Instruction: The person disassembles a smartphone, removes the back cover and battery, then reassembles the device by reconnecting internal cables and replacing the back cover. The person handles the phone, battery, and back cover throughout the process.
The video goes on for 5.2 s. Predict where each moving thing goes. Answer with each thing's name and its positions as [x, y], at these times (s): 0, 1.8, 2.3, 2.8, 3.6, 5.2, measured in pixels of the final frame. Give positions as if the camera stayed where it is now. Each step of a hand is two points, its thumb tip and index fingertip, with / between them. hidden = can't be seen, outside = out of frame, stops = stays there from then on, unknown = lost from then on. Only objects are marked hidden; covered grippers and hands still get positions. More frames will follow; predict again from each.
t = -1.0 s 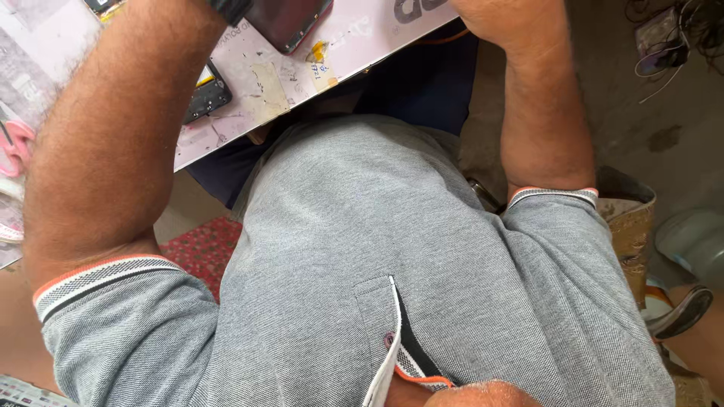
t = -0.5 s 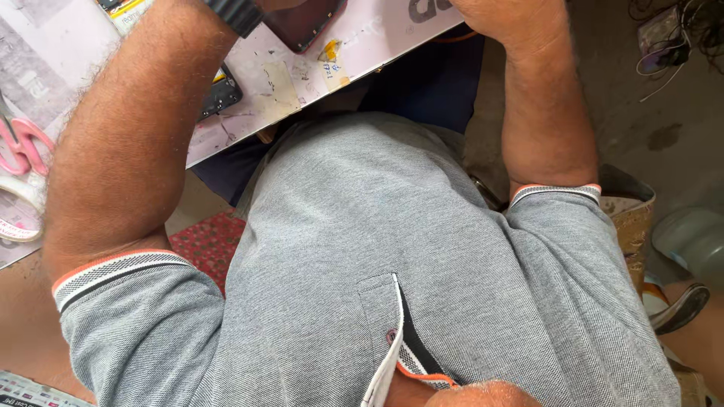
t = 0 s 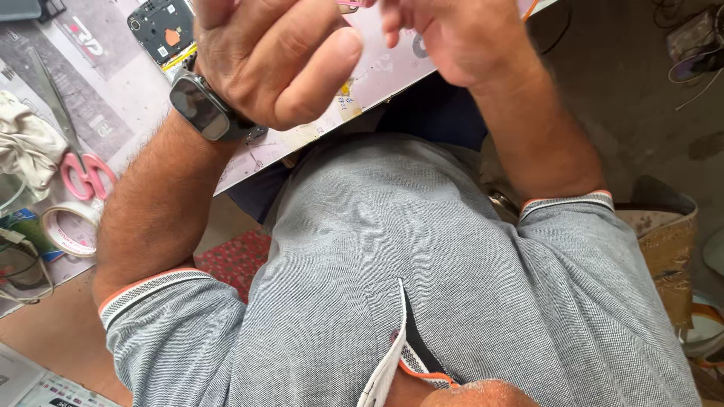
red translucent phone back cover: hidden hidden hidden [345, 81] [348, 175] [419, 96]
left hand: [315, 41]/[336, 38] [285, 89]/[267, 63] [235, 76]/[213, 65] [221, 41]/[245, 65] [202, 193]/[229, 135] unknown

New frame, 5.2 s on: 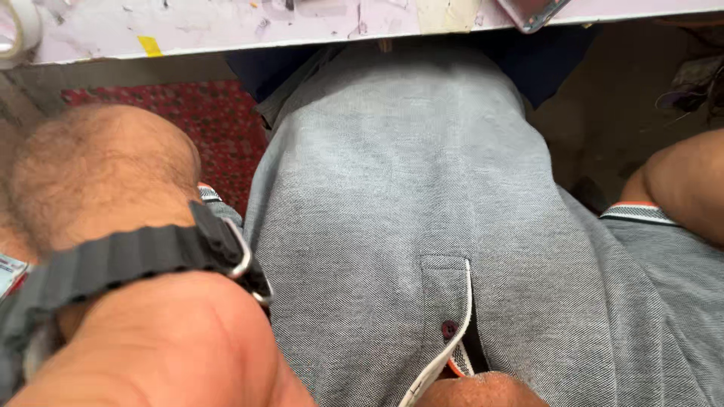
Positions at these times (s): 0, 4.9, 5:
right hand: [680, 102]/[669, 121] outside outside

